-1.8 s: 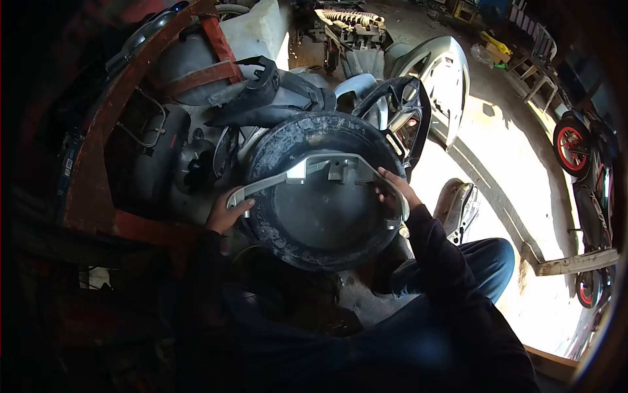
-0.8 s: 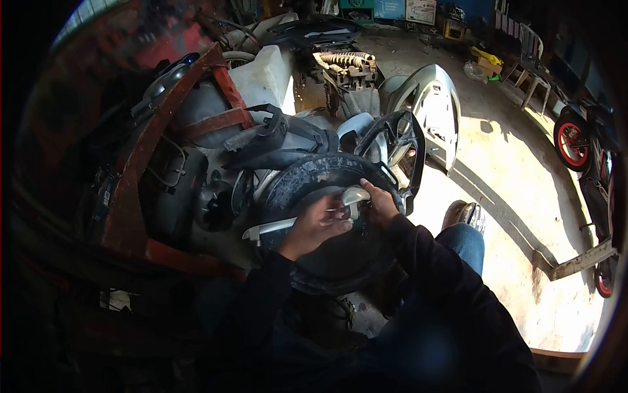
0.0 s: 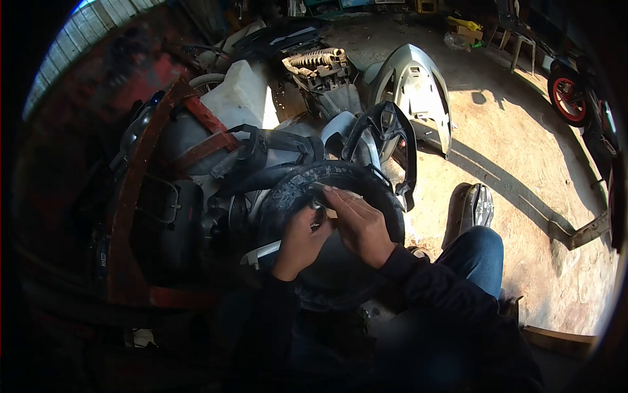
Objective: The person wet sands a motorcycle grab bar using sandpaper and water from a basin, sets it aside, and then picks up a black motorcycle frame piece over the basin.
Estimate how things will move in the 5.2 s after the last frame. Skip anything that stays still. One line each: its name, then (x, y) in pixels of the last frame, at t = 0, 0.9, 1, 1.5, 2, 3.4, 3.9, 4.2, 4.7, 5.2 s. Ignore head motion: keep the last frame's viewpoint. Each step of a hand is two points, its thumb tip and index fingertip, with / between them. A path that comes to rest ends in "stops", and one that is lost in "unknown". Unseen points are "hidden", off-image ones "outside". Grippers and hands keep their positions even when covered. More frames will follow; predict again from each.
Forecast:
silver motorcycle grab bar with red reflector: (317, 214) (307, 213) (313, 203) (317, 171) (330, 233) (322, 229) (328, 229) stops
small dark piece of sandpaper: (320, 191) (307, 196) (320, 188) hidden hidden (282, 239) hidden hidden hidden hidden
left hand: (333, 220)/(331, 211) (326, 223)/(320, 216) (324, 216)/(321, 202) (264, 161)/(252, 148) (252, 178)/(266, 185) (262, 271)/(270, 274) (267, 271)/(279, 273) (263, 267)/(271, 269) (263, 265)/(273, 268) (263, 262)/(277, 265)
right hand: (342, 215)/(330, 187) (327, 220)/(313, 195) (335, 213)/(322, 189) (342, 187)/(334, 169) (314, 186)/(305, 172) (290, 260)/(281, 243) (298, 259)/(294, 244) (286, 268)/(281, 251) (289, 267)/(281, 249) (289, 259)/(276, 248)

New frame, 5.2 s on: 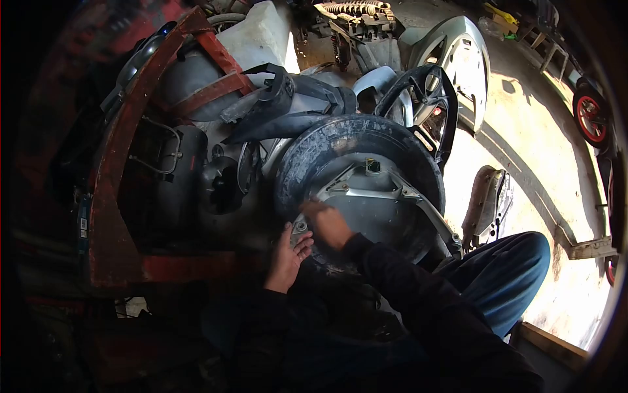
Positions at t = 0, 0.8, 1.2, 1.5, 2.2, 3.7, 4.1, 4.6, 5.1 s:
silver motorcycle grab bar with red reflector: (371, 193) (360, 189) (354, 175) (340, 134) (347, 105) (302, 150) (308, 164) (316, 161) (319, 159)
small dark piece of sandpaper: hidden (408, 194) hidden hidden hidden (343, 134) (329, 150) hidden hidden
left hand: (288, 224)/(303, 228) (282, 231)/(287, 236) (277, 251)/(285, 249) (276, 241)/(283, 230) (299, 205)/(285, 192) (319, 211)/(306, 205) (338, 226)/(305, 210) (330, 204)/(317, 164) (351, 196)/(329, 164)
right hand: (315, 221)/(301, 208) (417, 192)/(411, 187) (405, 188)/(404, 193) (408, 164)/(411, 168) (418, 148)/(417, 153) (340, 129)/(342, 129) (335, 152)/(319, 131) (340, 197)/(325, 161) (336, 169)/(341, 127)

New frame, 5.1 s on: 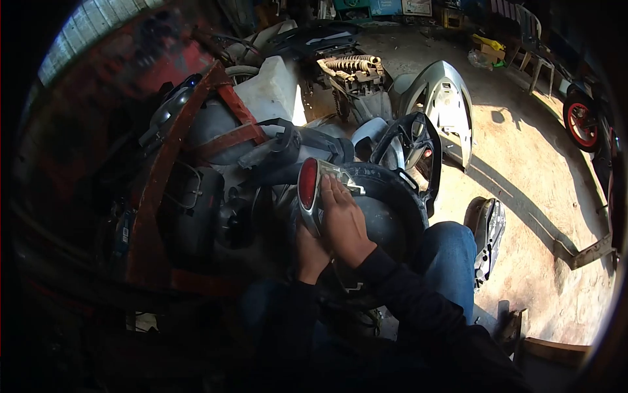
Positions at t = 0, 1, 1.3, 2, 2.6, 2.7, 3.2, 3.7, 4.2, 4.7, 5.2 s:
silver motorcycle grab bar with red reflector: (316, 199) (322, 193) (323, 195) (322, 193) (322, 190) (321, 190) (326, 195) (331, 194) (332, 191) stops
small dark piece of sandpaper: hidden (344, 190) (347, 179) (348, 182) (377, 186) (379, 188) (349, 184) (354, 184) hidden hidden hidden
left hand: (339, 226)/(323, 203) (340, 221)/(324, 204) (330, 227)/(323, 209) (329, 227)/(321, 205) (322, 228)/(312, 203) (322, 228)/(313, 203) (334, 220)/(328, 206) (346, 222)/(333, 199) (345, 216)/(336, 196) (348, 218)/(339, 199) (351, 219)/(339, 200)
right hand: (327, 206)/(329, 176) (337, 215)/(336, 187) (347, 206)/(343, 177) (347, 210)/(341, 184) (385, 198)/(378, 179) (387, 199)/(379, 182) (343, 209)/(342, 183) (343, 225)/(349, 186) (337, 229)/(347, 187) (331, 218)/(345, 174) (343, 209)/(353, 169)

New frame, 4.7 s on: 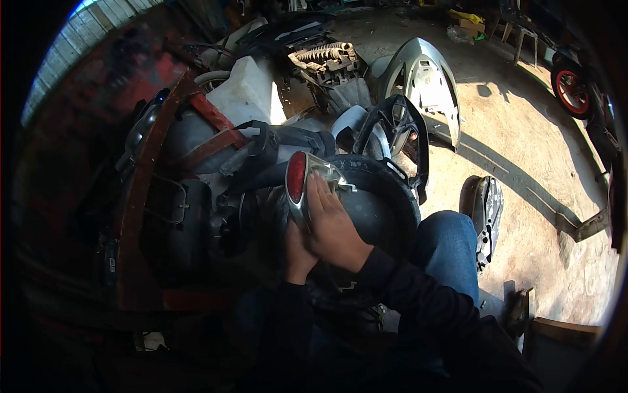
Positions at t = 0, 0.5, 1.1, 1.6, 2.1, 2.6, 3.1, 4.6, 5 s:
silver motorcycle grab bar with red reflector: (302, 194) (308, 191) (306, 193) (304, 193) (307, 191) (319, 193) (333, 181) (345, 176) (342, 173)
small dark piece of sandpaper: hidden hidden (330, 186) (330, 198) (329, 210) (329, 221) (332, 195) hidden hidden
left hand: (326, 221)/(315, 202) (330, 222)/(316, 202) (326, 217)/(312, 199) (326, 220)/(314, 201) (324, 221)/(309, 195) (302, 206)/(315, 193) (318, 198)/(324, 194) (324, 174)/(338, 170) (321, 171)/(338, 169)
right hand: (306, 223)/(315, 176) (319, 212)/(324, 168) (321, 226)/(324, 183) (304, 223)/(315, 173) (315, 214)/(318, 163) (326, 256)/(315, 227) (355, 218)/(330, 200) (361, 209)/(338, 192) (363, 208)/(339, 193)

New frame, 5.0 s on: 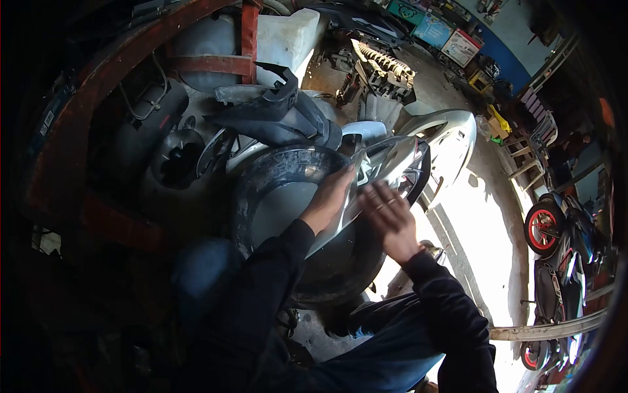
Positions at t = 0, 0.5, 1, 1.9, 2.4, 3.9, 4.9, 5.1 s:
silver motorcycle grab bar with red reflector: (365, 179) (364, 179) (369, 194) (369, 190) (361, 191) (349, 164) (344, 174) (353, 170)
left hand: (351, 165)/(358, 172) (348, 168)/(358, 176) (355, 170)/(363, 176) (357, 179)/(366, 183) (348, 172)/(357, 178) (320, 171)/(324, 177) (322, 172)/(329, 178) (324, 170)/(334, 177)
right hand: (372, 225)/(362, 198) (365, 228)/(358, 203) (360, 245)/(343, 230) (367, 234)/(360, 224) (364, 236)/(351, 220) (362, 201)/(352, 176) (373, 191)/(362, 167) (356, 216)/(340, 196)

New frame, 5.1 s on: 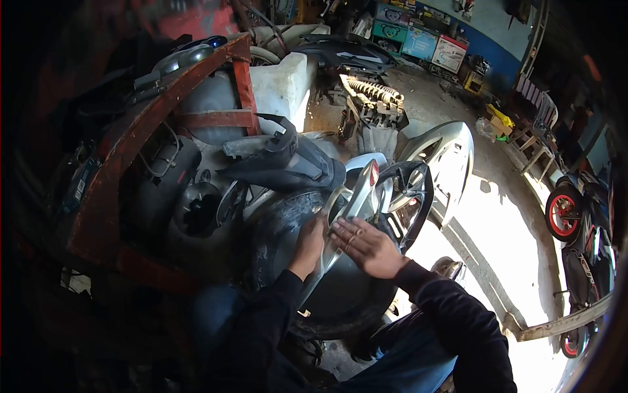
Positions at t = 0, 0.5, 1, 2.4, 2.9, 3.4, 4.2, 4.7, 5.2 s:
silver motorcycle grab bar with red reflector: (349, 206) (348, 208) (344, 213) (351, 222) (349, 208) (367, 221) (367, 279) (367, 291) (355, 288)
small dark piece of sandpaper: hidden hidden hidden hidden (371, 205) (391, 214) hidden hidden hidden
left hand: (322, 211)/(334, 216) (323, 212)/(333, 216) (325, 212)/(332, 213) (327, 218)/(336, 220) (347, 217)/(344, 210) (374, 267)/(350, 219) (363, 322)/(357, 286) (352, 326)/(353, 310) (347, 318)/(330, 302)
right hand: (354, 248)/(336, 233) (356, 250)/(339, 233) (363, 232)/(349, 212) (369, 225)/(357, 205) (374, 233)/(359, 213) (393, 239)/(385, 220) (380, 315)/(371, 308) (380, 323)/(371, 314) (360, 316)/(354, 307)

